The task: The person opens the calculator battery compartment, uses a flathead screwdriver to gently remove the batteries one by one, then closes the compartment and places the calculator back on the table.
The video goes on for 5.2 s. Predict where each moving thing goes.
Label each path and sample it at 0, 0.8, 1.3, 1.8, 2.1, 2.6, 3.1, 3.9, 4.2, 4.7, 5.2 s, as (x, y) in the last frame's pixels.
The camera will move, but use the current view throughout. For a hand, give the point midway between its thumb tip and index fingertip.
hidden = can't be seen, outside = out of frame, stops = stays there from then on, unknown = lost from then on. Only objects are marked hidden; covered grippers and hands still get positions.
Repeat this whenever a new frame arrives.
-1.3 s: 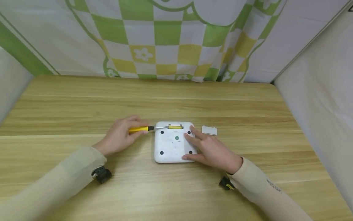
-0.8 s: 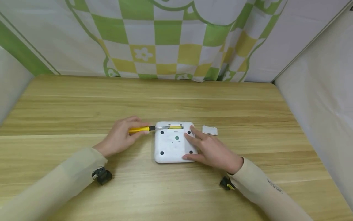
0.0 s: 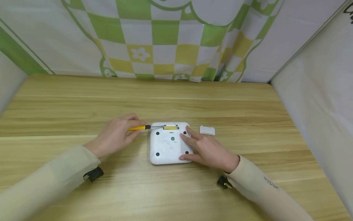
yellow-handled screwdriver: (143, 128) (147, 123) (149, 122) (144, 125) (143, 127) (145, 122) (142, 125) (142, 131) (147, 131) (153, 130) (152, 130)
yellow battery: (171, 128) (171, 128) (171, 128) (171, 128) (171, 128) (172, 125) (170, 126) (170, 126) (170, 126) (171, 125) (175, 83)
left hand: (141, 128) (144, 125) (146, 124) (144, 126) (142, 127) (144, 123) (141, 124) (141, 131) (146, 132) (151, 132) (150, 131)

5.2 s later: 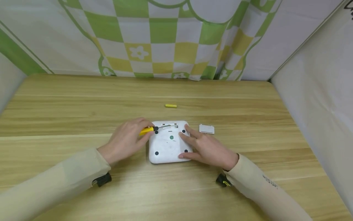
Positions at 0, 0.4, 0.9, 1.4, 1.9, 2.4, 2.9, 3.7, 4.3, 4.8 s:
yellow-handled screwdriver: (151, 130) (145, 131) (138, 138) (124, 140) (115, 141) (111, 142) stops
left hand: (149, 130) (144, 131) (138, 133) (126, 131) (115, 136) (111, 137) (112, 138) (112, 137) (119, 130) (144, 136)

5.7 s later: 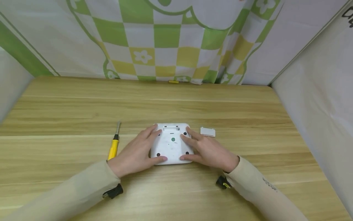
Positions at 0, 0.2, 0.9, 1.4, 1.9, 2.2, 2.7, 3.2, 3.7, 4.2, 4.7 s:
white battery cover: (208, 132) (208, 132) (208, 132) (208, 132) (205, 130) (203, 129) (205, 130) (204, 129) (200, 129) (191, 126) (180, 127)
right hand: (176, 145) (176, 145) (176, 145) (180, 141) (191, 138) (195, 135) (197, 134) (198, 133) (194, 132) (186, 130) (176, 132)

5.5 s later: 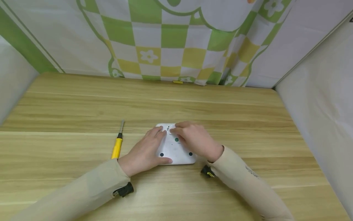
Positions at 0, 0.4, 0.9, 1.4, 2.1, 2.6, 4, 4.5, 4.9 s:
right hand: (170, 133) (168, 133) (168, 134) (168, 133) (169, 133) (173, 135) (176, 137) (183, 137) (186, 137)

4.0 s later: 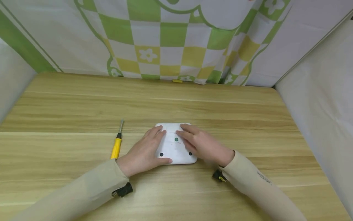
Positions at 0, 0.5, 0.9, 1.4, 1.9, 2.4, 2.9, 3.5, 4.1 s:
left hand: (164, 145) (164, 145) (164, 145) (163, 142) (163, 139) (164, 138) (164, 137) (164, 134) (165, 130)
right hand: (175, 137) (183, 137) (186, 136) (185, 138) (183, 138) (183, 137) (185, 135) (185, 130) (190, 121)

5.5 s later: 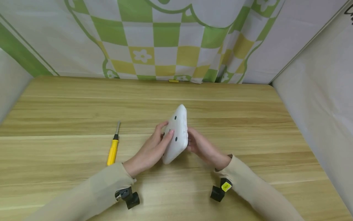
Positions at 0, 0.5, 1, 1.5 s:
white calculator: (176, 134) (175, 135) (172, 134) (168, 136)

